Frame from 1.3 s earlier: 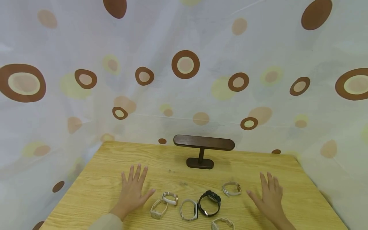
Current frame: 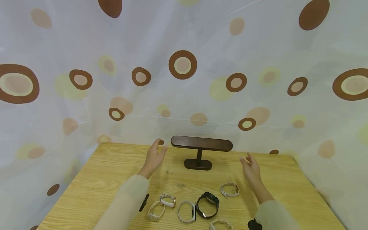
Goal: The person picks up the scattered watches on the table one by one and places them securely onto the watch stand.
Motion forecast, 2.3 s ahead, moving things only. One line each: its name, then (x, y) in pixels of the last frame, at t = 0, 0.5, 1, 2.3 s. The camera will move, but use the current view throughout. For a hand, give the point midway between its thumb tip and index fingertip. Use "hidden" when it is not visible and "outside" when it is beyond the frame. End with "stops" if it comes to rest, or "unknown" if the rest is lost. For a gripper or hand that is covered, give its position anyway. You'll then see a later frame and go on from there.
left hand: (169, 141) (174, 139) (177, 140) (177, 143)
right hand: (247, 153) (238, 145) (233, 144) (233, 147)

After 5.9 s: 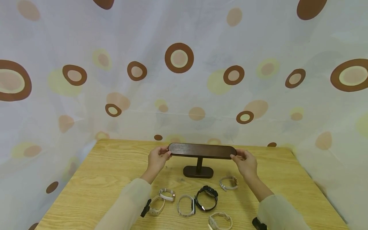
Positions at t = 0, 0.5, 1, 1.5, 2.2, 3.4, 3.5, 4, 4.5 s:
black sports watch: (207, 197) (207, 197) (207, 197) (209, 196) (206, 197) (199, 188) stops
left hand: (175, 149) (175, 156) (194, 177) (209, 183) (207, 183) (200, 176) stops
right hand: (235, 152) (247, 152) (224, 175) (217, 184) (215, 184) (205, 183) (204, 184) stops

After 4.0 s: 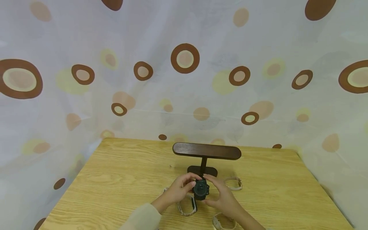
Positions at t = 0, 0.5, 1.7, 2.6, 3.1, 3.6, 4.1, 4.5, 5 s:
black sports watch: (201, 190) (202, 189) (213, 188) (225, 188) (230, 187) (237, 179) (244, 166) (247, 159) (240, 154)
left hand: (203, 178) (203, 178) (187, 169) (190, 150) (194, 152) (194, 152) (192, 151) stops
right hand: (206, 185) (206, 185) (216, 185) (227, 185) (233, 184) (240, 177) (247, 164) (249, 158) (243, 152)

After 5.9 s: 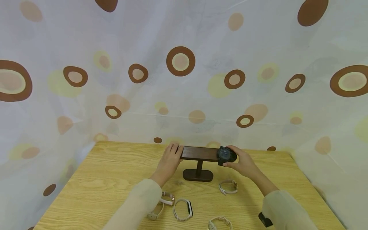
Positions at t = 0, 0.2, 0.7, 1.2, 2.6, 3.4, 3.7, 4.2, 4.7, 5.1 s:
black sports watch: (224, 155) (222, 155) (216, 156) (212, 156) stops
left hand: (187, 151) (188, 151) (188, 151) (187, 152) (187, 152) (186, 151) (182, 151) (174, 162) (180, 191) (179, 193)
right hand: (227, 153) (225, 154) (220, 154) (216, 154) (214, 155) (218, 152) (214, 159) (197, 176) (194, 180) (191, 186)

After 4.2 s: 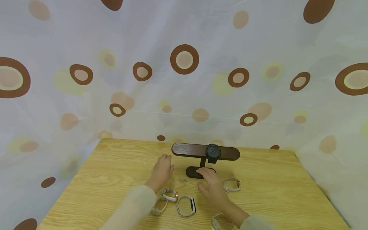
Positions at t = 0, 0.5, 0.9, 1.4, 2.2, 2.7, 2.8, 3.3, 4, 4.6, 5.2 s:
white watch with round rose-gold case: (170, 195) (170, 195) (173, 198) (184, 185) (190, 178) (190, 179) (190, 179) (184, 175) (171, 166) (168, 159) (171, 151)
left hand: (177, 160) (183, 188) (182, 191) (187, 178) (196, 176) (196, 177) (196, 177) (190, 175) (178, 165) (176, 158) (178, 152)
right hand: (200, 173) (197, 178) (194, 183) (191, 181) (197, 173) (197, 173) (197, 173) (205, 172) (228, 158) (227, 154) (227, 153)

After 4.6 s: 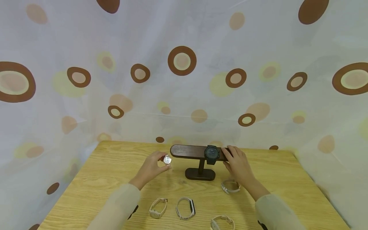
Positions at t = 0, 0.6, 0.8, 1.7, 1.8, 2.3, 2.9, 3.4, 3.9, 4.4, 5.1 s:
white watch with round rose-gold case: (167, 160) (169, 153) (169, 151) (171, 149) (171, 149) (173, 150) (175, 151) (175, 151) (178, 151) (180, 152) (182, 151)
left hand: (175, 160) (176, 153) (177, 151) (179, 149) (179, 149) (180, 150) (181, 150) (182, 150) (186, 150) (187, 152) (189, 151)

